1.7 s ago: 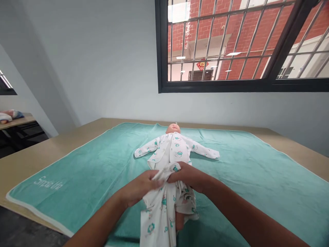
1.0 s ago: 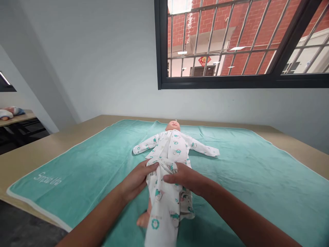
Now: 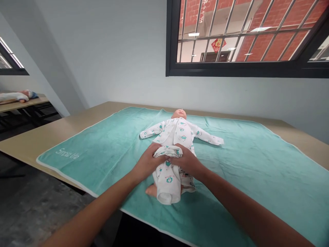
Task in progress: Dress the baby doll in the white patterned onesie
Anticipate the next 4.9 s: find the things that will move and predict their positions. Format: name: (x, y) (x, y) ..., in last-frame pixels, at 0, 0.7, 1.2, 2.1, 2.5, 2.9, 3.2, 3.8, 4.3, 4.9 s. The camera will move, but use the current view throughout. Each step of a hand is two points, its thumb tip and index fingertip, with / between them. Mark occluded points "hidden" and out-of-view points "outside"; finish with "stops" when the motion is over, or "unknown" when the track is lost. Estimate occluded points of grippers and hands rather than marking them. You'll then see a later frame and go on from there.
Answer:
baby doll: (177, 137) (182, 136) (196, 129) (196, 126) (196, 126) (196, 126) (196, 126) (196, 126) (196, 126) (200, 129)
white patterned baby pants: (170, 173) (178, 167) (192, 156) (192, 153) (191, 154) (191, 153) (192, 152) (191, 154) (191, 152) (187, 158)
white patterned baby top: (177, 132) (182, 128) (195, 122) stops
left hand: (169, 155)/(168, 151) (179, 151)/(170, 133) (193, 140)/(185, 125) (186, 134)/(184, 137) (187, 132)/(188, 134) (189, 136)/(190, 132) (191, 133)/(196, 133) (194, 141)/(198, 137) (191, 134)/(195, 129) (190, 149)/(188, 142)
right hand: (168, 159)/(167, 151) (189, 139)/(192, 132) (205, 131)/(209, 124) (196, 133)/(194, 130) (188, 138)/(186, 137) (192, 144)/(187, 139) (196, 136)/(191, 132) (191, 134)/(189, 133) (191, 135)/(185, 132) (184, 150)/(184, 147)

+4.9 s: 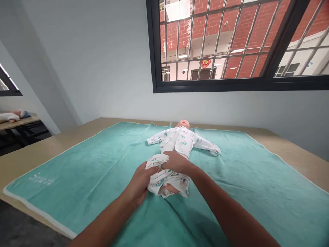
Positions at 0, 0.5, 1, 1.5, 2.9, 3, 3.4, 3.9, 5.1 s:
white patterned baby pants: (167, 177) (162, 185) (164, 177) (166, 176) (169, 172) (169, 172) (168, 177) (168, 178) (171, 173)
left hand: (163, 168)/(164, 160) (155, 179)/(158, 176) (152, 168)/(156, 164) (154, 174)/(159, 159) (157, 139)/(158, 138) (163, 143)/(164, 143) (163, 165)/(166, 168) (165, 167)/(167, 168) (163, 153)/(164, 152)
right hand: (161, 169)/(162, 165) (157, 177)/(157, 162) (158, 166)/(157, 157) (165, 170)/(157, 153) (200, 149)/(200, 152) (186, 152)/(187, 155) (171, 169)/(172, 169) (170, 172)/(173, 170) (181, 162)/(181, 161)

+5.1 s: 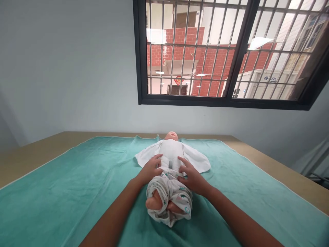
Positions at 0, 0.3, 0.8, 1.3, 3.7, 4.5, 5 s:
white patterned baby pants: (169, 192) (171, 189) (171, 186) (172, 187) (170, 179) (172, 176) (172, 177)
left hand: (159, 170)/(160, 170) (160, 164)/(161, 164) (162, 165)/(162, 162) (168, 164)/(169, 162) (161, 149)/(158, 155) (163, 162)/(164, 158) (165, 157)/(164, 155)
right hand: (181, 178)/(181, 176) (181, 166)/(181, 167) (179, 162)/(182, 151) (179, 162)/(177, 155) unknown

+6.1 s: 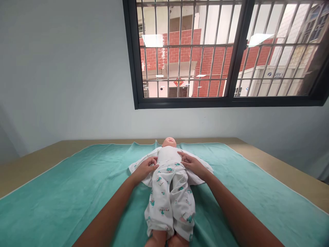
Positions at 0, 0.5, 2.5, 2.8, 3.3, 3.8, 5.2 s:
white patterned baby pants: (170, 196) (170, 186) (171, 189) (175, 189) (172, 189) (173, 190) (177, 187)
white patterned baby top: (169, 156) (169, 156) (169, 156) (169, 156) (169, 156) (169, 156) (171, 148)
left hand: (159, 166)/(155, 167) (159, 156)/(157, 159) (161, 160)/(162, 161) (161, 159)/(162, 160) (160, 161)/(158, 157) (160, 156)/(162, 154) unknown
right hand: (182, 163)/(184, 165) (180, 155)/(183, 158) (181, 166)/(182, 163) (183, 162)/(183, 163) (182, 164)/(183, 163) (186, 158)/(182, 157) (182, 164)/(178, 161)

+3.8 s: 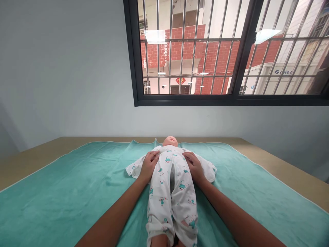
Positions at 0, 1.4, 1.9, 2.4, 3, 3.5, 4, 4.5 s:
right hand: (186, 158)/(182, 157) (182, 165)/(178, 161) (180, 166)/(176, 160) (181, 165)/(178, 159) (181, 166)/(177, 161) (181, 166)/(177, 162) (182, 164)/(181, 164) (194, 179)/(193, 178)

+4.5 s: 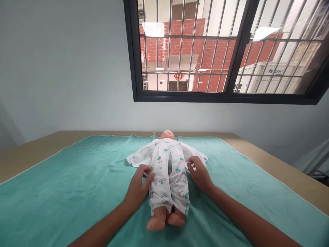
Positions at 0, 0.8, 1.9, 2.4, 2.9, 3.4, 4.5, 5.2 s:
white patterned baby pants: (169, 176) (167, 174) (166, 181) (167, 179) (169, 176) (168, 177) (168, 181) (168, 187)
left hand: (153, 173)/(153, 174) (156, 206)/(159, 209) (149, 243)/(158, 241) (168, 235)/(168, 233) (179, 203)/(181, 199) (174, 202)/(180, 198) (181, 234)/(184, 227) (166, 183)/(171, 175)
right hand: (189, 164)/(188, 164) (171, 210)/(166, 208) (174, 215)/(184, 220) (180, 217)/(186, 216) (185, 188)/(192, 194) (183, 206)/(180, 204) (182, 239)/(180, 242) (184, 204)/(177, 191)

